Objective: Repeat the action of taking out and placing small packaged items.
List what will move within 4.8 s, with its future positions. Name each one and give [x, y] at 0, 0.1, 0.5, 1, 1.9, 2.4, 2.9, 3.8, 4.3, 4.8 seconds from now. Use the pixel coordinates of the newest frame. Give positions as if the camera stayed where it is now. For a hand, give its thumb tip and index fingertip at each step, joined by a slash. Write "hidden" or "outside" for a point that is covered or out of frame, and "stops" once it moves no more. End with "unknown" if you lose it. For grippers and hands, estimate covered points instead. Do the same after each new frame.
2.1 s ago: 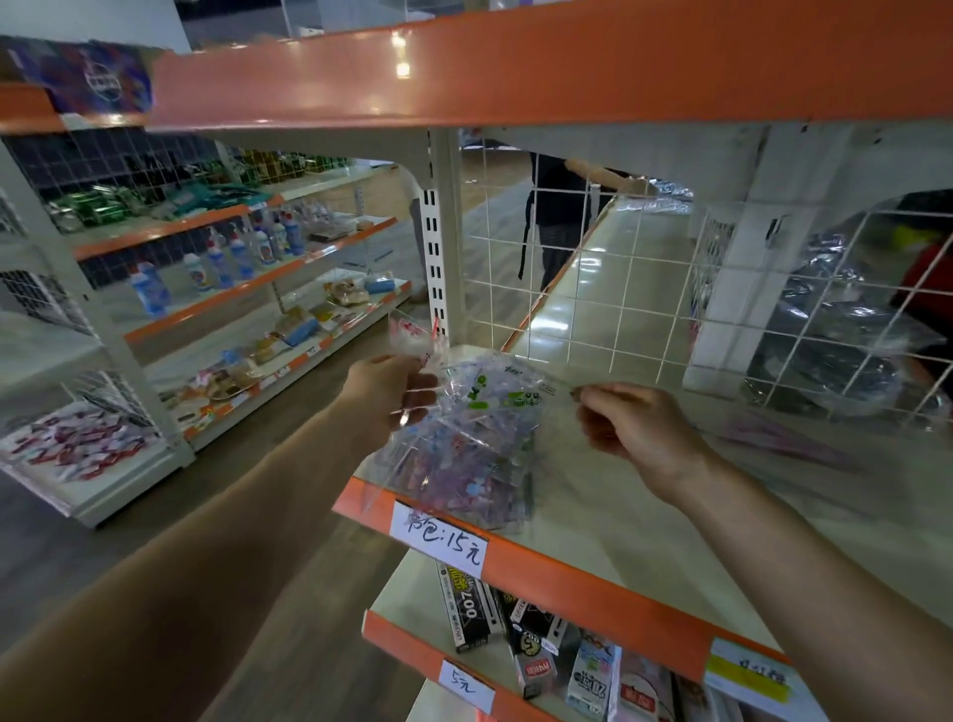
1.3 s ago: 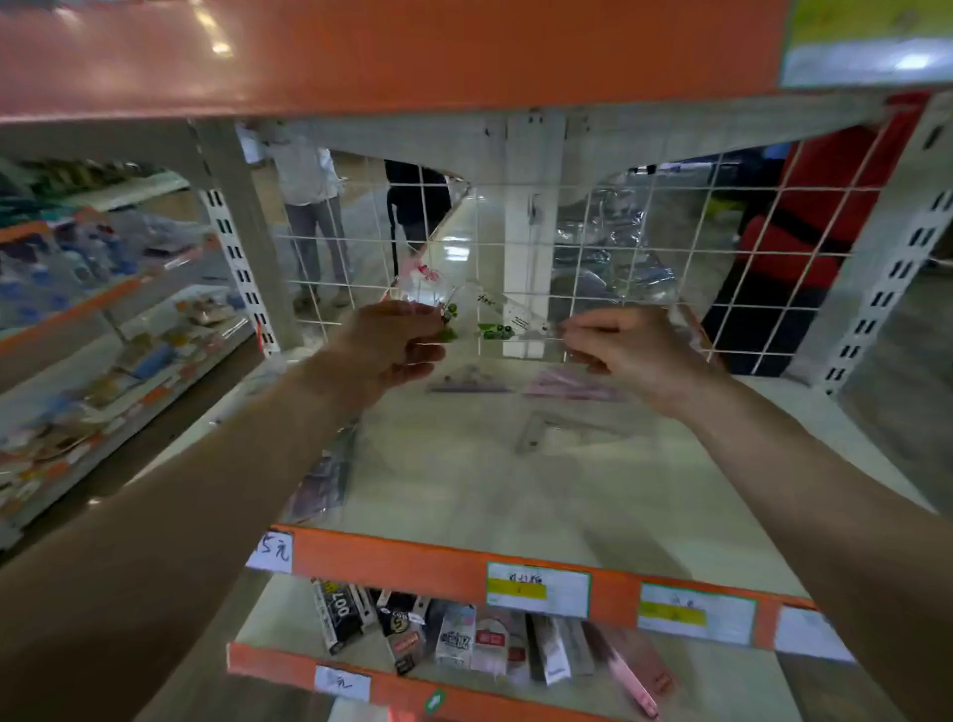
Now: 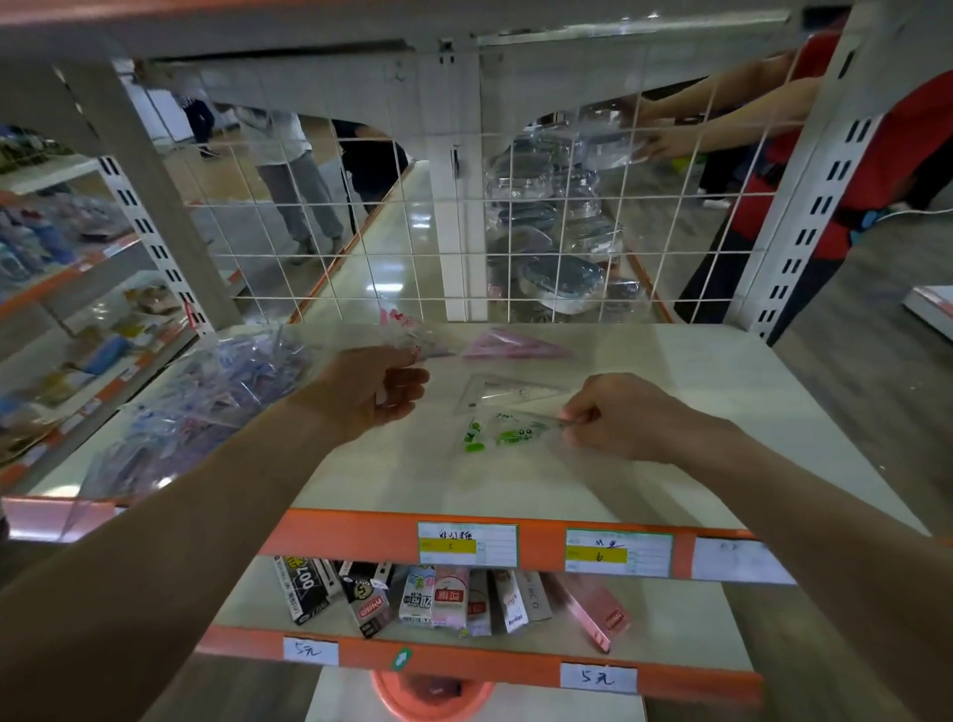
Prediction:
clear packaged set square with green print: [502, 426] [501, 422] [501, 419] [490, 449] [492, 458] stops
clear packaged set square with pink print: [402, 333] [399, 333] [401, 332] [418, 341] [511, 342] [510, 319] [507, 333] [498, 343] stops
left hand: [417, 357]/[422, 359] [415, 357]/[421, 358] [415, 359]/[421, 357] [422, 375]/[438, 365] [470, 327]/[473, 331] [472, 323]/[478, 323] [440, 335]/[445, 338] [430, 353]/[437, 355] [360, 342]/[364, 335] [151, 392]/[160, 379]
right hand: [568, 422]/[573, 430] [568, 421]/[579, 436] [560, 420]/[559, 426] [564, 442]/[581, 451] [535, 312]/[527, 318] [530, 349]/[544, 329] [541, 328]/[539, 318] [532, 343]/[528, 342] [436, 333]/[430, 314] [249, 402]/[275, 376]

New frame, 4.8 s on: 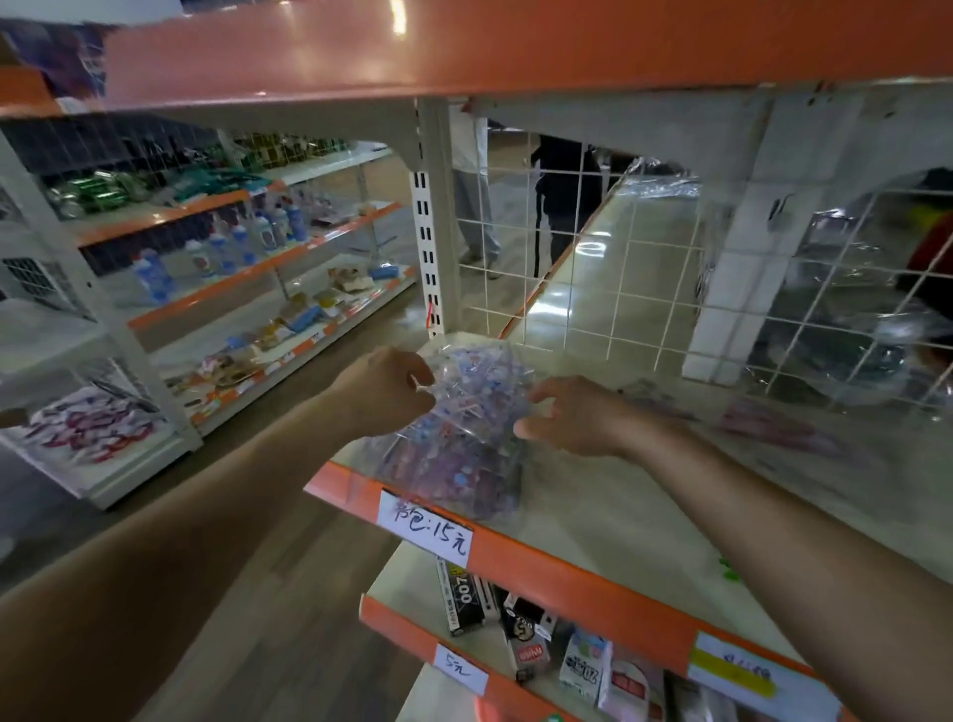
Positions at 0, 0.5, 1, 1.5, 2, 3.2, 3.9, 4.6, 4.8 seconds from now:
clear packaged set square: hidden hidden [499, 422] [520, 435] [538, 437] [690, 400] [774, 462] [760, 453] [821, 431]
clear packaged set square with pink print: hidden hidden hidden hidden [462, 419] [601, 369] [687, 433] [654, 421] [652, 416]
left hand: [430, 392]/[432, 379] [468, 444]/[443, 416] [418, 439]/[419, 440] [469, 460]/[421, 483] [444, 445]/[424, 449] [600, 417]/[618, 405] [683, 459]/[687, 455] [658, 454]/[673, 445] [645, 457]/[660, 437]
right hand: [509, 424]/[523, 399] [505, 450]/[511, 446] [537, 439]/[539, 439] [561, 458]/[563, 455] [565, 467]/[559, 460] [759, 434]/[746, 412] [852, 495]/[851, 483] [844, 490]/[839, 460] [929, 480]/[906, 452]

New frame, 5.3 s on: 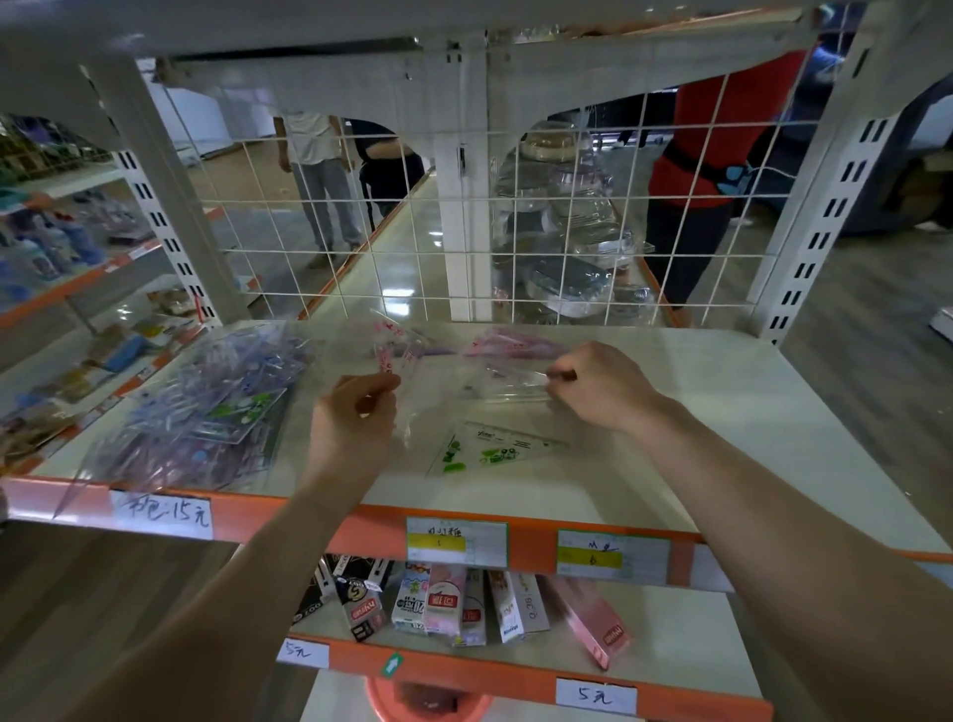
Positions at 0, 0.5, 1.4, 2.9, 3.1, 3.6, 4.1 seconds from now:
clear packaged set square with pink print: [395, 353] [399, 344] [486, 349] [507, 342] stops
left hand: [384, 394]/[398, 374] [388, 389]/[382, 349] [437, 353]/[443, 354] [446, 341]/[446, 348] [428, 333]/[429, 342] [212, 386]/[218, 369] [137, 455]/[151, 432]
right hand: [550, 375]/[543, 379] [447, 390]/[450, 418] [541, 362]/[528, 352] [550, 343]/[546, 347] [510, 326]/[520, 323] [325, 399]/[322, 384] [245, 403]/[273, 403]

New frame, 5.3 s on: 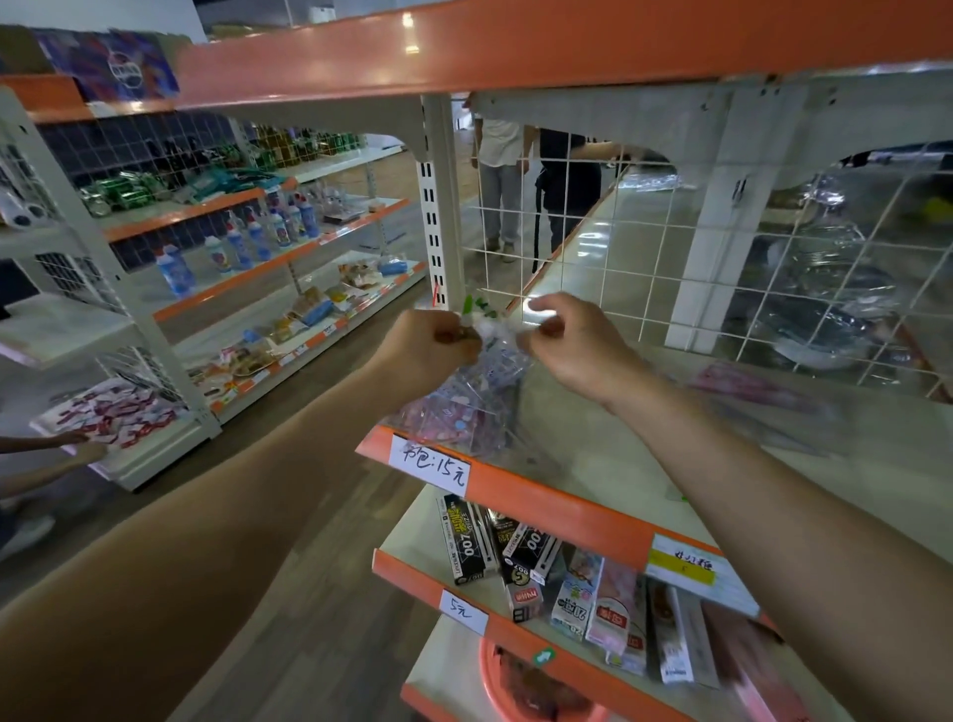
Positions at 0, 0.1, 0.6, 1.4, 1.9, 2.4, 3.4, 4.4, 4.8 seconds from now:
clear packaged set square with green print: [476, 317] [453, 314] [443, 323] [555, 322] [637, 322] [635, 312] [604, 292] [551, 299] [612, 324]
clear packaged set square: hidden hidden [545, 351] [654, 346] [658, 354] [657, 347] [646, 320] [625, 361] [627, 361]
left hand: [480, 342]/[479, 352] [459, 344]/[463, 348] [458, 349]/[467, 338] [634, 319]/[636, 357] [641, 348]/[661, 351] [632, 333]/[648, 346] [610, 311]/[610, 322] [555, 313]/[572, 314] [608, 346]/[610, 320]
right hand: [515, 330]/[519, 309] [516, 399]/[524, 393] [558, 366]/[553, 365] [692, 326]/[679, 309] [721, 320]/[716, 289] [738, 317]/[729, 288] [679, 317]/[680, 307] [669, 365]/[674, 363] [649, 326]/[643, 340]

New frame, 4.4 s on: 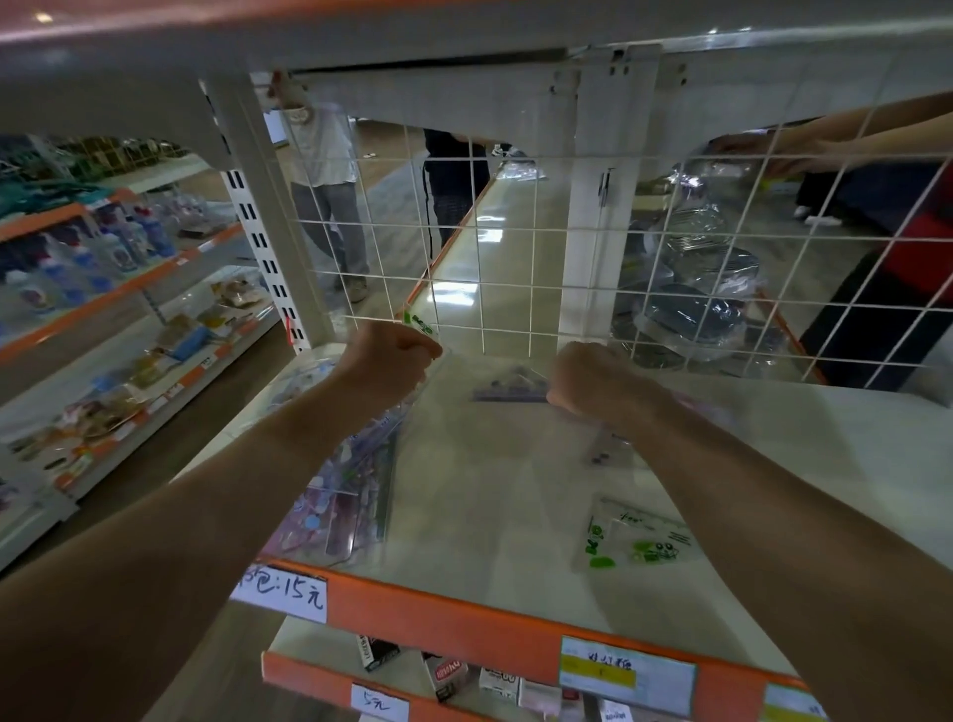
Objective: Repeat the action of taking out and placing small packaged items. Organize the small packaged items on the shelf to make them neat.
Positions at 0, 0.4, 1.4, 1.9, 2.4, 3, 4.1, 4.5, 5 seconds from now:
clear packaged set square with green print: [418, 329] [505, 358] [767, 558] [748, 641] [721, 633] [683, 589] [622, 582] [595, 580] [595, 580]
left hand: [420, 350]/[442, 348] [486, 384]/[482, 355] [585, 466]/[586, 463] [575, 505]/[576, 503] [588, 503]/[576, 492] [546, 494]/[535, 482] [325, 469]/[345, 472] [239, 477]/[255, 464] [317, 470]/[281, 426]
right hand: [560, 387]/[565, 383] [528, 356]/[525, 370] [687, 482]/[669, 464] [687, 544]/[696, 534] [677, 538]/[703, 553] [676, 523]/[701, 524] [436, 483]/[434, 457] [319, 466]/[360, 473] [356, 480]/[412, 479]

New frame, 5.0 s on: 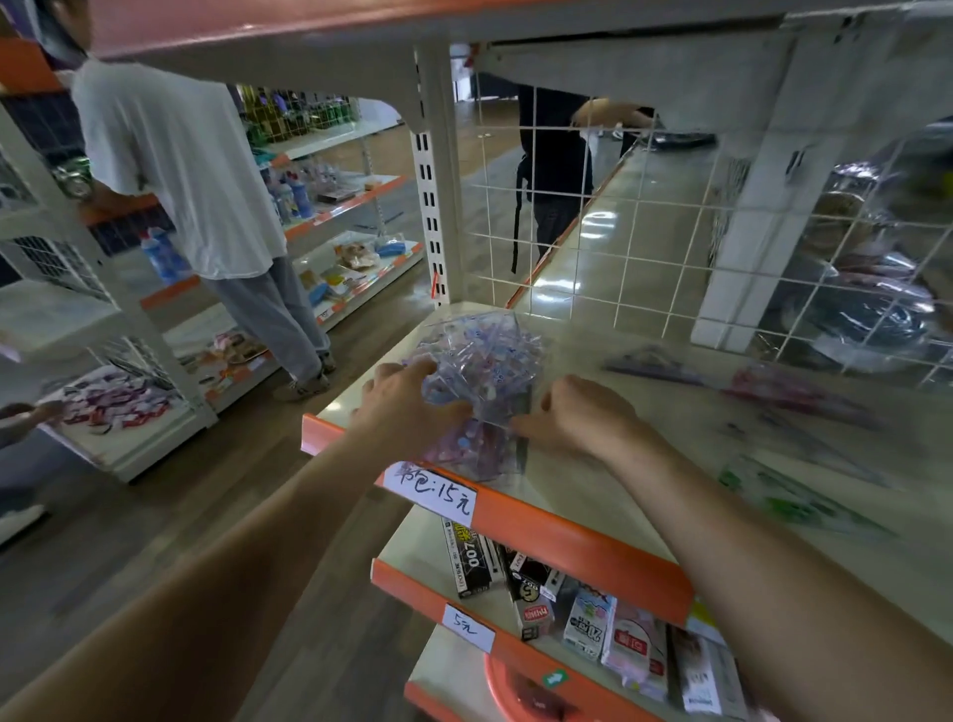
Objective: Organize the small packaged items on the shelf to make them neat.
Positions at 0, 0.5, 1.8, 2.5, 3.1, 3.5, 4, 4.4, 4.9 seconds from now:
clear packaged set square with blue print: hidden hidden [539, 368] [541, 341] [585, 340] [729, 327] [814, 347] [834, 362] [796, 414]
clear packaged set square: hidden hidden [448, 360] [471, 331] [573, 348] [645, 360] [739, 376] [663, 373] [641, 370]
left hand: [469, 402]/[437, 361] [467, 402]/[442, 371] [476, 411]/[457, 390] [517, 346]/[529, 343] [550, 343]/[557, 344] [685, 343]/[698, 334] [731, 397]/[744, 374] [616, 383]/[633, 369] [590, 380]/[607, 367]
right hand: [500, 417]/[551, 425] [536, 421]/[534, 428] [531, 381]/[532, 386] [558, 350]/[549, 347] [646, 375]/[633, 347] [812, 356]/[800, 326] [913, 382]/[899, 381] [906, 396]/[951, 433] [881, 444]/[864, 437]

